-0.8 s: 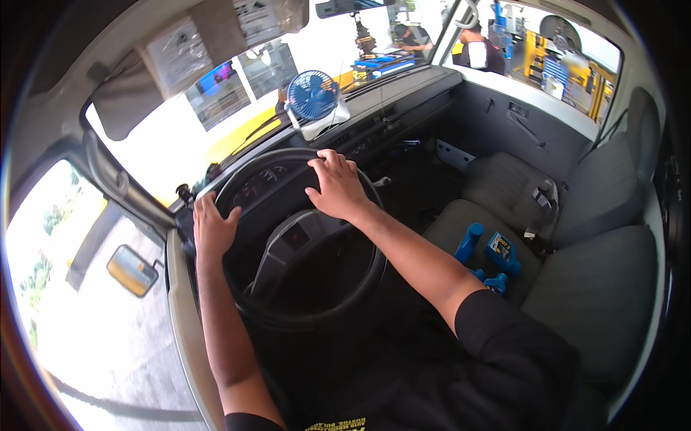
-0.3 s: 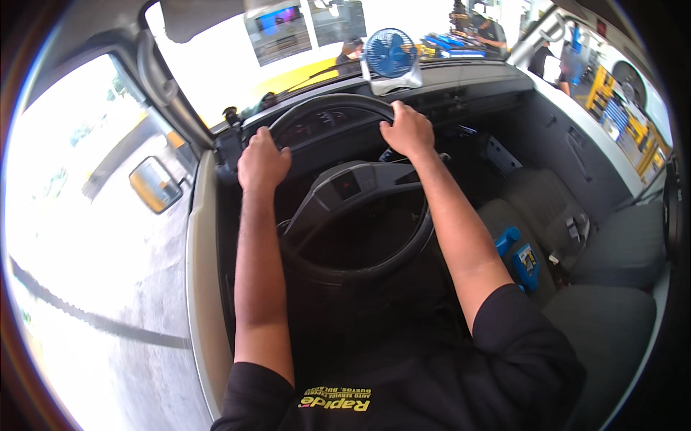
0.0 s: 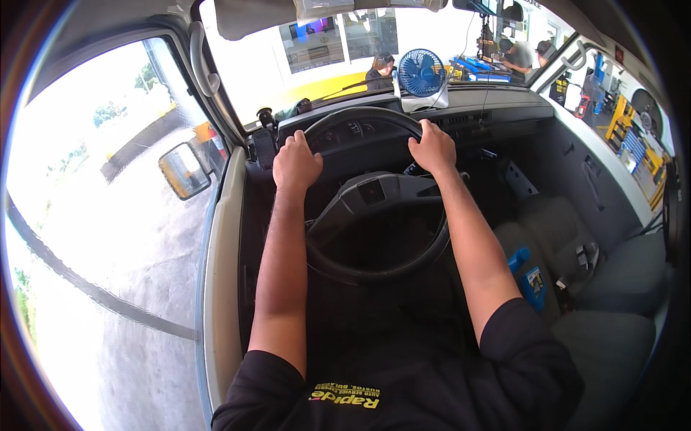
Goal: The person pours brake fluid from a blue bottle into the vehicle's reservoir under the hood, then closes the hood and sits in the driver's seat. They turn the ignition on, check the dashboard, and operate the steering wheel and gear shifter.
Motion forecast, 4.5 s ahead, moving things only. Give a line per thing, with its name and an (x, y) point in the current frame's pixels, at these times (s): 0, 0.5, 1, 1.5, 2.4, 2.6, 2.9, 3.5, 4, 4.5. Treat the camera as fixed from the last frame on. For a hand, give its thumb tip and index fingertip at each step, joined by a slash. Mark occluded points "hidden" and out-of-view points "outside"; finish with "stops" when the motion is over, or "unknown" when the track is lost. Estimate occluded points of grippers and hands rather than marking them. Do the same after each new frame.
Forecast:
left hand: (317, 155)/(299, 139) (315, 155)/(297, 135) (315, 155)/(297, 137) (316, 155)/(299, 140) (314, 156)/(298, 137) (315, 155)/(297, 136) (314, 155)/(298, 138) (317, 155)/(298, 137) (317, 155)/(297, 140) (279, 255)/(280, 249)
right hand: (413, 138)/(422, 123) (412, 140)/(422, 124) (413, 140)/(422, 122) (415, 140)/(423, 122) (416, 140)/(423, 122) (416, 140)/(424, 122) (402, 171)/(412, 145) (348, 305)/(345, 299) (348, 331)/(346, 323) (333, 119)/(340, 112)

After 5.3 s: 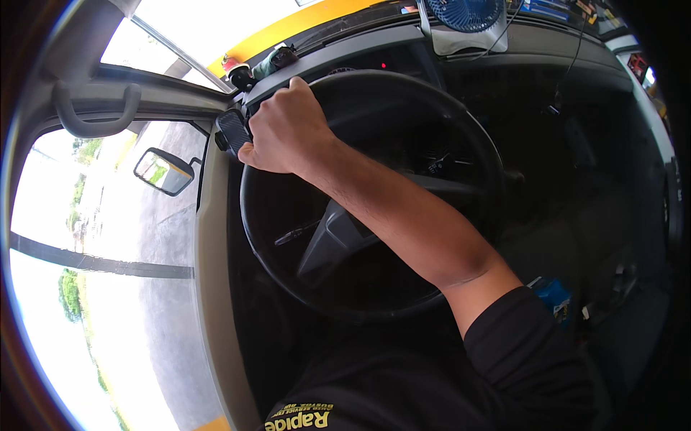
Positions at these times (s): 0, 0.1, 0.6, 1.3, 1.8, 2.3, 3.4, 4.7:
black seat belt: hidden hidden hidden hidden hidden (230, 297) (233, 301) (484, 358)
black drawstring pouch: hidden hidden hidden hidden hidden hidden (392, 355) (544, 384)
left hand: (300, 248)/(291, 234) (302, 219)/(293, 205) (312, 176)/(304, 168) (317, 326)/(313, 315) (325, 417)/(322, 413) (197, 288)/(204, 276) (117, 258)/(129, 223) (480, 370)/(483, 356)
right hand: (250, 144)/(281, 140) (250, 145)/(283, 142) (257, 145)/(289, 135) (263, 135)/(290, 119) (259, 134)/(290, 116) (305, 169)/(313, 125) (423, 373)/(410, 347) (568, 352)/(580, 338)

